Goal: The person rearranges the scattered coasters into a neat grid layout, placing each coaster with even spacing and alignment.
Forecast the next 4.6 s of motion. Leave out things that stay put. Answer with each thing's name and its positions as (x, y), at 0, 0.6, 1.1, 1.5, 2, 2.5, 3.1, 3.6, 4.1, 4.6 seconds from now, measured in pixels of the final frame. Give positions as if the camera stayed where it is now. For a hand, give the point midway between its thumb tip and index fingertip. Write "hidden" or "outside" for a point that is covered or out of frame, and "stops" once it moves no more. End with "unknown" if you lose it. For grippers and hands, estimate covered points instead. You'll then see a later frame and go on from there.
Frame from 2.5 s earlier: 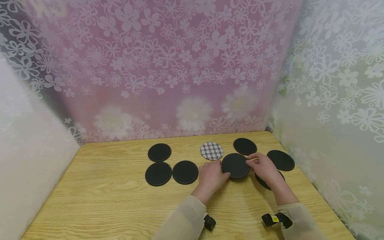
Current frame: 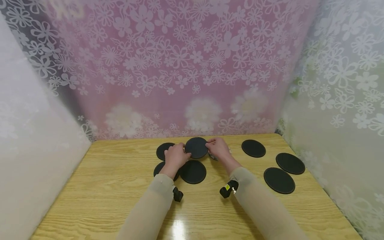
round black coaster: (197, 147) (193, 149) (191, 151) stops
left hand: (192, 149) (188, 150) (188, 151) (187, 151) (186, 152) (187, 151) (193, 149) (202, 149) (212, 150) (215, 152)
right hand: (210, 143) (206, 144) (202, 149) (199, 154) (199, 155) (199, 154) (210, 151) (222, 150) (228, 149) (230, 150)

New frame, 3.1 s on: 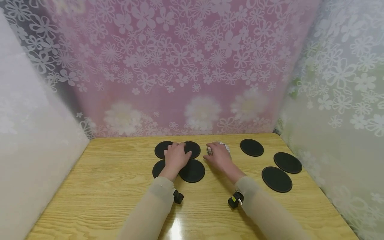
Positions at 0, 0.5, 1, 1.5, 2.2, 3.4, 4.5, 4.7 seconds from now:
left hand: (193, 148) (202, 148) (211, 149) (215, 151) (214, 154) (216, 156) (214, 155) (211, 155)
right hand: (209, 150) (221, 149) (227, 148) (229, 149) (230, 150) (235, 149) (233, 151) (230, 149)

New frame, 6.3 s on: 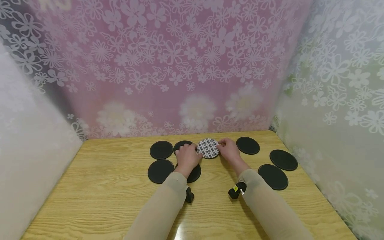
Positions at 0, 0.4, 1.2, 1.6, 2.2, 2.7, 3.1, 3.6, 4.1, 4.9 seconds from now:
round black coaster: (248, 145) (248, 145) (248, 145) (248, 145) (248, 145) (248, 145) (248, 145) (247, 145) (247, 146) (242, 154)
left hand: (204, 151) (204, 151) (204, 150) (206, 148) (214, 148) (221, 147) (225, 147) (228, 148) (229, 149) (231, 155)
right hand: (221, 143) (220, 148) (220, 151) (222, 147) (234, 147) (244, 146) (249, 143) (254, 144) (254, 146) (249, 153)

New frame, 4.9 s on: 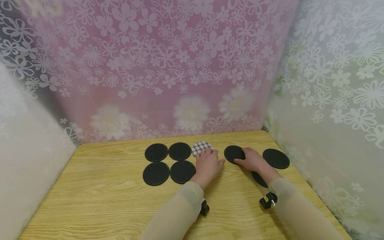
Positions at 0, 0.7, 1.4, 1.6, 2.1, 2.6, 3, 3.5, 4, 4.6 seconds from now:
round black coaster: (236, 155) (233, 157) (232, 160) (232, 161) (232, 160) (231, 159) (227, 159) (220, 159) (214, 162) (212, 165)
left hand: (225, 155) (227, 162) (226, 164) (226, 164) (226, 164) (225, 163) (221, 161) (214, 162) (208, 166) (204, 169)
right hand: (243, 153) (242, 153) (243, 157) (244, 161) (245, 158) (245, 155) (241, 155) (233, 155) (227, 156) (224, 159)

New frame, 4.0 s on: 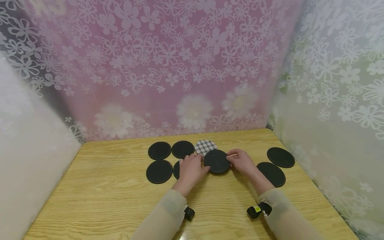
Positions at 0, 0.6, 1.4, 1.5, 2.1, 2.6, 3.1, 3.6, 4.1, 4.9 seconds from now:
round black coaster: (217, 161) (215, 164) (213, 166) (213, 166) (213, 168) stops
left hand: (211, 164) (208, 168) (206, 168) (206, 168) (206, 169) (206, 170) (205, 170) (206, 170) (208, 164) (224, 159)
right hand: (230, 155) (228, 158) (226, 160) (226, 160) (226, 163) (226, 164) (226, 165) (226, 164) (232, 161) (253, 159)

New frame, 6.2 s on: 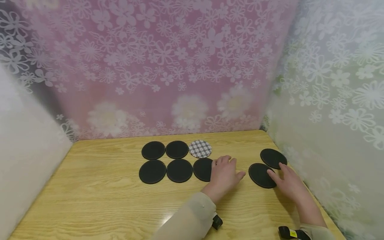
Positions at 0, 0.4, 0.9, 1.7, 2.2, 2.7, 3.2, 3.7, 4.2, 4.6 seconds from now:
round black coaster: (263, 175) (263, 176) (263, 175) (263, 176) (263, 176) (262, 176) (262, 174) (259, 170) (250, 166) (241, 162)
left hand: (244, 166) (250, 168) (255, 173) (257, 176) (256, 175) (255, 175) (254, 176) (251, 171) (243, 166) (234, 164)
right hand: (277, 166) (279, 168) (277, 172) (277, 175) (276, 176) (277, 176) (278, 173) (276, 167) (267, 163) (257, 159)

